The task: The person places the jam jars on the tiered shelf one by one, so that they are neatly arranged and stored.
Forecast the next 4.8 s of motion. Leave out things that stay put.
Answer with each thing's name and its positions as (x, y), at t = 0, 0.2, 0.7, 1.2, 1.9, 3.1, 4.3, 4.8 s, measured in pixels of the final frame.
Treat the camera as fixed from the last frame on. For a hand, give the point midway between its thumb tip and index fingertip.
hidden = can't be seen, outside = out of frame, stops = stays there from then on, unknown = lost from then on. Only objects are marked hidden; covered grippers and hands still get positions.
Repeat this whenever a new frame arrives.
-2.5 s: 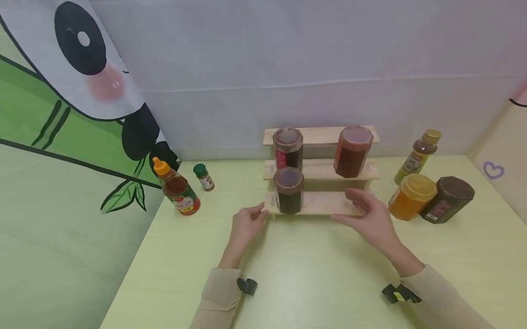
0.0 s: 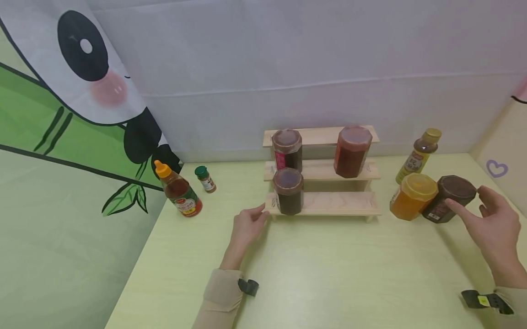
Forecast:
dark purple jam jar: (449, 198) (449, 198) (450, 199) (450, 199) (462, 200) (439, 204) (369, 192) (352, 191)
right hand: (457, 195) (450, 196) (437, 197) (433, 196) (445, 197) (424, 203) (357, 192) (339, 189)

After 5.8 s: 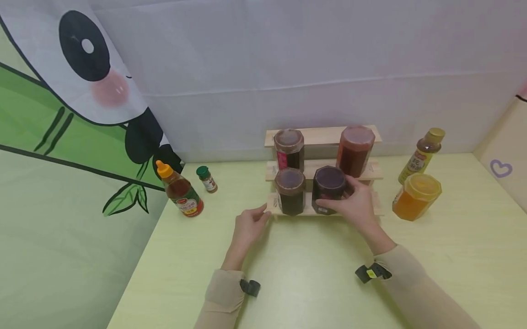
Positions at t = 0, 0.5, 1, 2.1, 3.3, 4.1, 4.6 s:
right hand: (317, 187) (314, 188) (313, 188) (333, 193) (389, 189) (414, 187) (422, 187)

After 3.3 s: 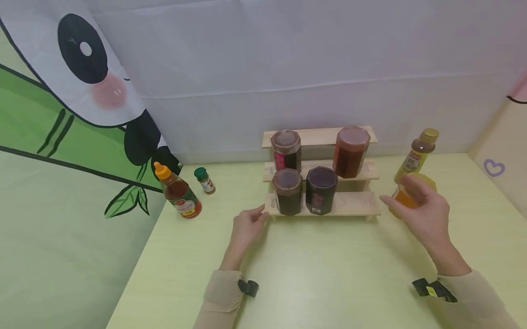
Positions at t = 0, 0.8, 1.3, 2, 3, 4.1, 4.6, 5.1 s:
orange jam jar with yellow lid: (411, 195) (411, 195) (411, 195) (412, 196) (411, 196) (406, 194) (392, 192) (373, 191)
right hand: (384, 188) (409, 187) (417, 187) (408, 193) (400, 197) (397, 194) (381, 192) (362, 191)

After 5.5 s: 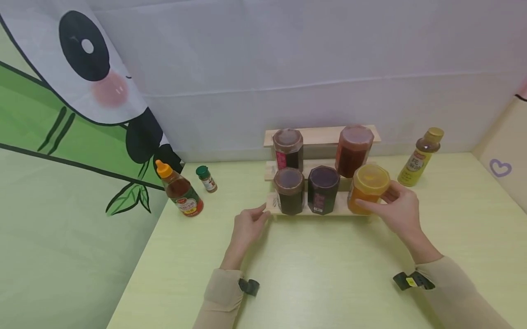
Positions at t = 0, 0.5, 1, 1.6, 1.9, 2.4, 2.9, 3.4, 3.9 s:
right hand: (358, 189) (352, 189) (350, 186) (349, 191) (348, 194) (350, 196) (353, 196) (354, 197) (365, 200)

